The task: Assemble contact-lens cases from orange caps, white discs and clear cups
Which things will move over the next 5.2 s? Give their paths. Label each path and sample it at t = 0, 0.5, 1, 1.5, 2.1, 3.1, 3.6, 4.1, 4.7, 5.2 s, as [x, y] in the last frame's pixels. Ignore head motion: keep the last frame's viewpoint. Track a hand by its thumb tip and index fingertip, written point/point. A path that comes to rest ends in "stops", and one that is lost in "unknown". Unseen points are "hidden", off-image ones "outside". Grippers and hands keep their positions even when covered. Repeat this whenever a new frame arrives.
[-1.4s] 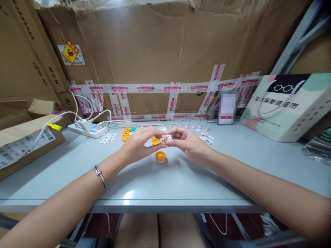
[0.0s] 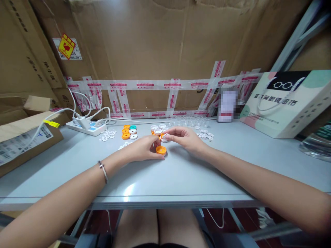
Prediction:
orange and white cap base: [161, 150] [162, 145] [162, 146] [163, 146] [162, 146] [162, 149] [162, 149] [162, 148] [162, 149] [163, 138]
white perforated lens basket: [165, 137] [164, 140] [163, 142] [163, 142] [163, 142] [163, 144] [163, 143] [163, 142] [163, 144] [165, 133]
clear plastic cup: hidden hidden hidden hidden [208, 122] [163, 142] [164, 141] [164, 140] [162, 142] [165, 131]
left hand: [164, 159]/[161, 149] [165, 150]/[164, 145] [165, 150]/[164, 146] [165, 149]/[163, 148] [164, 150]/[162, 148] [165, 152]/[164, 150] [165, 152]/[162, 151] [165, 151]/[163, 151] [165, 152]/[163, 152] [166, 140]/[169, 139]
right hand: [165, 138]/[163, 136] [163, 140]/[163, 139] [162, 143]/[163, 144] [162, 138]/[160, 137] [202, 124]/[209, 120] [164, 145]/[160, 137] [164, 147]/[160, 140] [163, 147]/[165, 143] [163, 143]/[158, 135] [168, 130]/[166, 126]

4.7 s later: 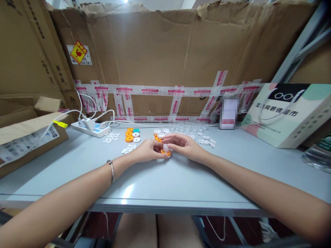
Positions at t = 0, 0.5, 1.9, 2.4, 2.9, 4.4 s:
orange and white cap base: [166, 154] [168, 143] [168, 144] [168, 147] [169, 147] [167, 140]
white perforated lens basket: [166, 148] [169, 138] hidden [173, 143] hidden [170, 135]
clear plastic cup: [166, 147] [169, 136] [172, 140] [174, 142] [174, 141] [171, 133]
left hand: [169, 157]/[166, 157] [170, 145]/[173, 143] [176, 148]/[176, 148] [176, 151]/[177, 154] [178, 151]/[177, 152] [174, 143]/[172, 139]
right hand: [167, 147]/[162, 140] [172, 135]/[171, 131] [171, 138]/[171, 138] [174, 143]/[168, 143] [167, 143]/[179, 143] [179, 130]/[172, 126]

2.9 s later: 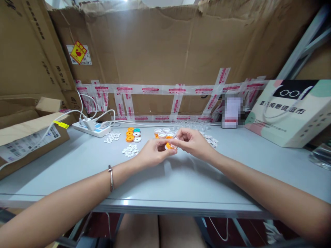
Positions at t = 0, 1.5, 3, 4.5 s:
orange and white cap base: [170, 147] [167, 140] [171, 144] [171, 144]
clear plastic cup: [174, 141] [171, 132] [173, 135] [173, 135]
left hand: [179, 151]/[177, 152] [174, 143]/[173, 139] [176, 146]/[175, 144] [173, 145]/[177, 147]
right hand: [167, 143]/[179, 143] [179, 130]/[172, 125] [170, 147]/[170, 131] [184, 123]/[170, 126]

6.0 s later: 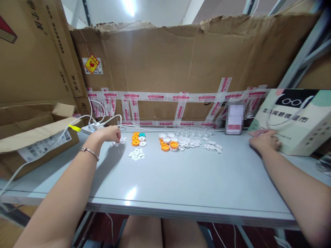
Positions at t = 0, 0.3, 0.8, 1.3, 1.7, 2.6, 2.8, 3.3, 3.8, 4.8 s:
flat orange cap: [136, 143] [136, 143] [136, 143] [136, 143] [136, 143] [137, 143] [137, 144] [174, 157] [174, 159] [171, 158]
left hand: [117, 142]/[119, 142] [116, 141]/[118, 142] [174, 159]/[176, 164] [149, 133]/[149, 134] [137, 143]/[135, 141] [136, 143]/[136, 144] [137, 141]/[136, 143] [171, 157]/[170, 162] [166, 150]/[167, 154] [133, 151]/[135, 150]
right hand: [251, 140]/[270, 132] [251, 138]/[267, 132] [251, 133]/[267, 129] [250, 119]/[262, 111] [209, 123]/[209, 117] [207, 124]/[206, 119] [207, 124]/[206, 120] [194, 131]/[192, 130] [182, 148]/[181, 147] [173, 163]/[171, 158]

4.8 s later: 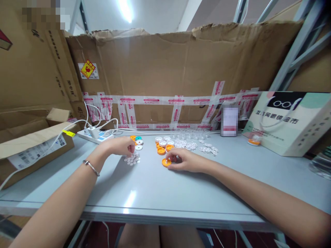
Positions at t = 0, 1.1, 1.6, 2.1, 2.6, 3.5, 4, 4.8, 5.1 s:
small white gear: hidden hidden hidden hidden [117, 149] [166, 154] [165, 155] [165, 157] [166, 160]
left hand: [128, 156]/[131, 155] [130, 155]/[133, 158] [108, 154]/[110, 154] [113, 156]/[112, 156] [114, 153]/[114, 155] [163, 157]/[164, 158] [165, 160]/[166, 162] [164, 158]/[164, 160] [162, 161]/[164, 159]
right hand: [168, 168]/[166, 162] [169, 168]/[168, 163] [169, 167]/[168, 163] [169, 167]/[168, 163] [169, 167]/[168, 163] [167, 166]/[164, 161] [166, 165]/[166, 162] [167, 166]/[165, 160] [169, 166]/[165, 155]

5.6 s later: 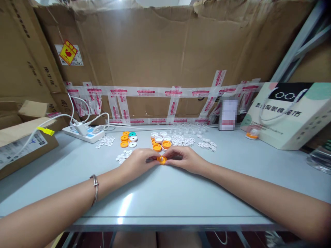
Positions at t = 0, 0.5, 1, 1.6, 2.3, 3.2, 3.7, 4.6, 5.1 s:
small white gear: hidden hidden hidden [127, 153] [152, 157] [159, 163] [158, 164] [158, 165] hidden
small white gear: hidden hidden hidden hidden hidden hidden [126, 159] [160, 155] [162, 161]
left hand: [160, 161]/[163, 160] [160, 162]/[164, 162] [159, 162]/[164, 165] [125, 151]/[127, 151] [150, 156]/[152, 159] [130, 151]/[132, 151] [124, 159]/[126, 159] [160, 156]/[160, 161] [164, 169]/[163, 162]
right hand: [165, 163]/[163, 159] [165, 163]/[162, 161] [165, 164]/[161, 165] [164, 166]/[161, 159] [163, 166]/[158, 158] [162, 170]/[159, 159] [162, 169]/[160, 159] [166, 161]/[158, 161] [165, 163]/[163, 166]

